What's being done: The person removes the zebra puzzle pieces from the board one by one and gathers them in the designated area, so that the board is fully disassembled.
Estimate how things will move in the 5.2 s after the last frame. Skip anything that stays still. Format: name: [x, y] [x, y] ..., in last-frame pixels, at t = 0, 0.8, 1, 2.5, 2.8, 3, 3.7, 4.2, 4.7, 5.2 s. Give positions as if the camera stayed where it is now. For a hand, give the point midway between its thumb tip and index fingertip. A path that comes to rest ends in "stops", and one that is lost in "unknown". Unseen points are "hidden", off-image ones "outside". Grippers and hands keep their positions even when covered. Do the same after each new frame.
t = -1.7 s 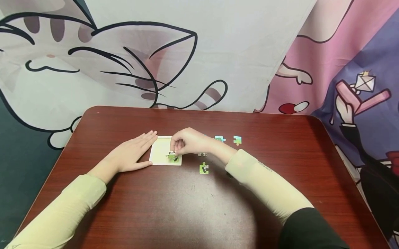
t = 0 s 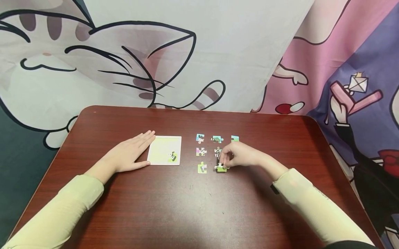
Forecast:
right hand: [223, 167] [223, 169] [223, 168] [199, 158] [188, 158] [184, 157] [172, 157] stops

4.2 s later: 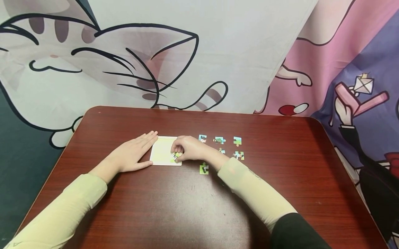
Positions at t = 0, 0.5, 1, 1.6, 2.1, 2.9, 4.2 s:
green zebra puzzle corner piece: [175, 158] [175, 158] [176, 157] [175, 158] [177, 156] [204, 153] hidden
right hand: [173, 158] [172, 158] [173, 159] [172, 157] [174, 153] [204, 151] unknown

